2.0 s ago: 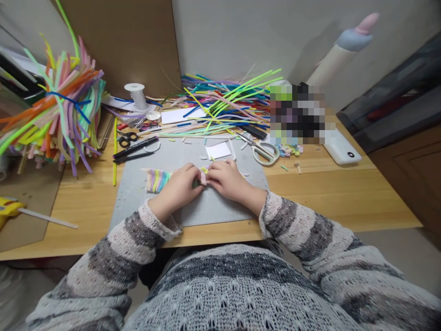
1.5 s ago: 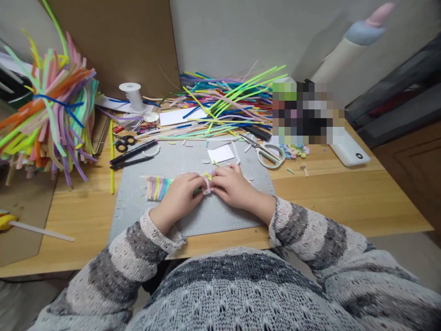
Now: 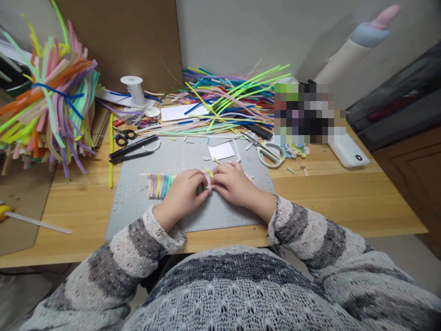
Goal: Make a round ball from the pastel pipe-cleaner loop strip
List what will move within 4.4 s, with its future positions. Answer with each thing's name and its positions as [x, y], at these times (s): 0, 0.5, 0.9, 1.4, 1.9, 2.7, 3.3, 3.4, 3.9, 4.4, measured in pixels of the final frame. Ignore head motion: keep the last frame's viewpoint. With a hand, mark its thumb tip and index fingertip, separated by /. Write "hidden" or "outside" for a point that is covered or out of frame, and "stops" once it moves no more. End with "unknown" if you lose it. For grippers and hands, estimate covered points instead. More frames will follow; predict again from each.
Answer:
left hand: [209, 190]/[207, 187] [208, 187]/[208, 191] [208, 192]/[205, 187] [203, 189]/[207, 187] [207, 187]/[207, 188] [202, 192]/[204, 187] [205, 188]/[205, 190] [203, 188]/[205, 190] [204, 189]/[203, 192] [198, 194]/[197, 197]

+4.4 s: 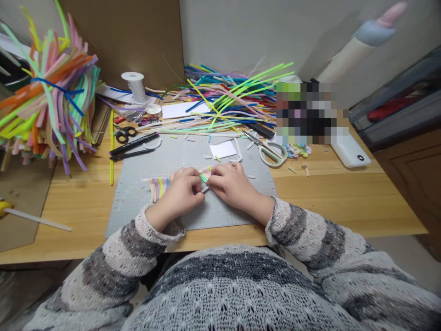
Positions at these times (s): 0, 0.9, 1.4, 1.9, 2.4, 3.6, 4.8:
left hand: [199, 193]/[198, 195] [202, 189]/[207, 184] [203, 190]/[204, 187] [204, 189]/[207, 185] [202, 189]/[204, 184] [201, 186]/[202, 183] [203, 188]/[199, 189]
right hand: [210, 185]/[210, 187] [214, 181]/[205, 179] [209, 184]/[208, 184] [210, 182]/[207, 183] [209, 183]/[206, 181] [207, 183]/[206, 184] [208, 185]/[207, 186]

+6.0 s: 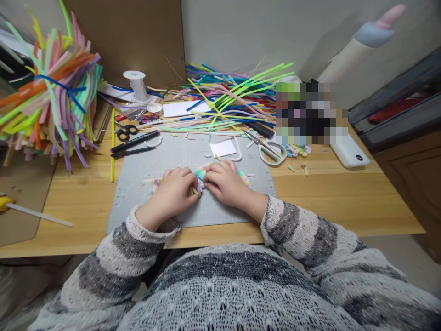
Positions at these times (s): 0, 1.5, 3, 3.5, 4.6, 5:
pastel pipe-cleaner loop strip: [204, 171] [204, 171] [210, 172] [206, 170] [217, 160] [205, 160]
left hand: [199, 192]/[196, 189] [200, 187]/[199, 191] [197, 187]/[197, 192] [201, 187]/[199, 191] [209, 180]/[205, 185] [202, 178]/[201, 182]
right hand: [205, 183]/[205, 184] [208, 185]/[204, 184] [235, 192]/[221, 176] [209, 188]/[205, 161] [268, 165]/[253, 159] [204, 178]/[203, 179]

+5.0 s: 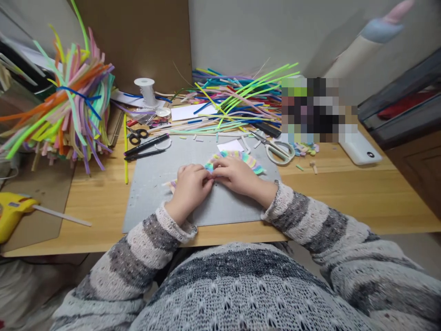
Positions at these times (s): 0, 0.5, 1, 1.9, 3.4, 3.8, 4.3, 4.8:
left hand: [211, 179]/[210, 183] [212, 191]/[211, 179] [206, 189]/[204, 187] [208, 183]/[208, 188] stops

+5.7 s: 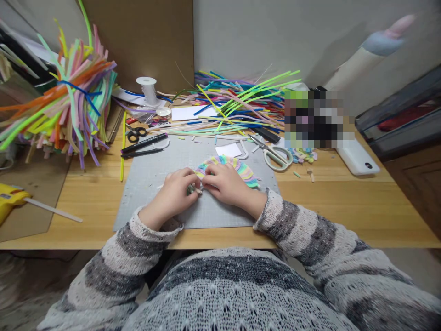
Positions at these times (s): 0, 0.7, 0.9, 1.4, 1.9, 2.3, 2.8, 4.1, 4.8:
pastel pipe-cleaner loop strip: [216, 161] [216, 160] [217, 160] [217, 160] [218, 161] [219, 160] [219, 161] [219, 161] [231, 163]
left hand: [196, 191]/[199, 191] [196, 190]/[198, 190] [197, 189]/[199, 189] [196, 190]/[195, 190] [200, 187]/[197, 190] [202, 187]/[201, 191] [197, 190]/[201, 186] [199, 193]/[199, 189] [194, 186]/[209, 175]
right hand: [204, 185]/[205, 187] [206, 184]/[205, 186] [205, 185]/[205, 187] [207, 185]/[206, 188] [207, 185]/[206, 188] [211, 181]/[203, 183] [204, 183]/[203, 186] [203, 186]/[200, 188] [211, 178]/[210, 179]

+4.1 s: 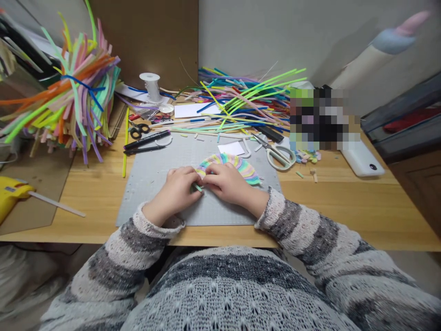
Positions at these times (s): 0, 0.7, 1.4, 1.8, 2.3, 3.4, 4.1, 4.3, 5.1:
pastel pipe-cleaner loop strip: [222, 159] [234, 162] [234, 161] [233, 161] [233, 161] [230, 160] stops
left hand: [201, 191]/[201, 187] [197, 183]/[211, 173] [200, 182]/[205, 182] [207, 183]/[207, 183] [201, 184]/[204, 185] [205, 188]/[200, 177] [207, 184]/[204, 183] [204, 184]/[204, 184] [201, 185]/[205, 182]
right hand: [205, 184]/[202, 186] [214, 176]/[213, 177] [215, 175]/[212, 178] [214, 177]/[212, 180] [215, 176]/[213, 180] [210, 176]/[209, 179] [209, 177]/[207, 183] stops

